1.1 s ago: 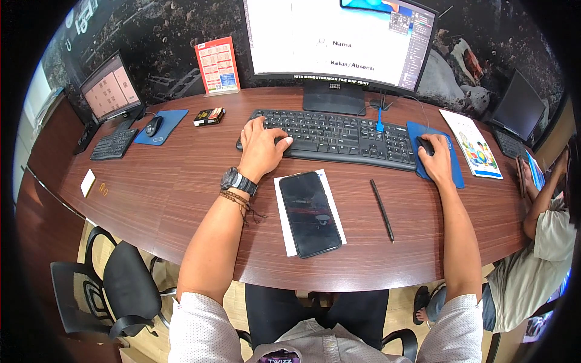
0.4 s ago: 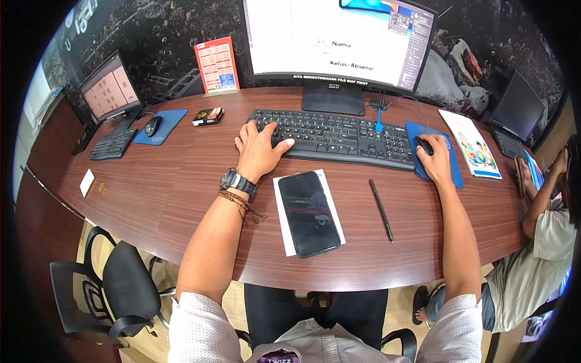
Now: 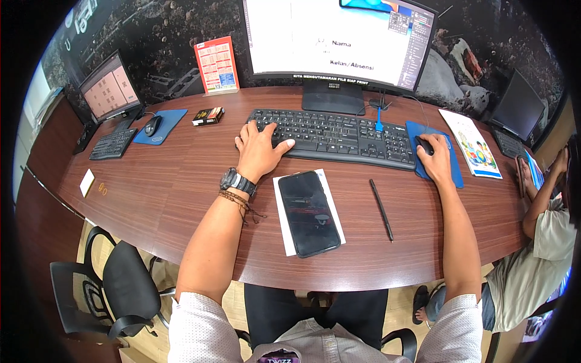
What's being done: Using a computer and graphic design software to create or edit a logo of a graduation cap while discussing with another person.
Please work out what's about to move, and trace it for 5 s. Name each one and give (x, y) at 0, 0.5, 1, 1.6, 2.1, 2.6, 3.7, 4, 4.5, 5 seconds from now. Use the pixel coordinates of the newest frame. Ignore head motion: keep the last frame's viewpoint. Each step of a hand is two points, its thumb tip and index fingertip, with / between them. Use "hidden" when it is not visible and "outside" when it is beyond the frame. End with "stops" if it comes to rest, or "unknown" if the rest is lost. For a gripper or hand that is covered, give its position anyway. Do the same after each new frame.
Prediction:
left hand: (291, 144)/(272, 126) (304, 143)/(285, 127) (282, 132)/(251, 132) (283, 135)/(253, 137) (283, 135)/(253, 137) (283, 135)/(253, 137) (288, 139)/(257, 132) (288, 139)/(258, 131) (280, 138)/(259, 132) (281, 139)/(257, 137)
right hand: (420, 148)/(423, 137) (421, 148)/(424, 136) (421, 148)/(423, 137) (421, 148)/(423, 138) (421, 148)/(423, 137) (413, 149)/(423, 131) (375, 157)/(371, 148) (376, 158)/(370, 148) (415, 141)/(416, 136) (409, 142)/(409, 136)

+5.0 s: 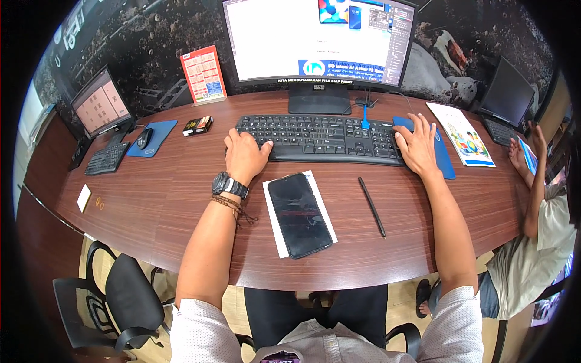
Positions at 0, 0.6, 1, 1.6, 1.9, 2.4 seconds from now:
left hand: (270, 144)/(247, 143) (270, 144)/(247, 143) (269, 144)/(248, 137) (268, 144)/(247, 137) (268, 145)/(248, 137) (276, 146)/(254, 129)
right hand: (397, 137)/(397, 131) (406, 138)/(405, 129) (409, 141)/(411, 131) stops

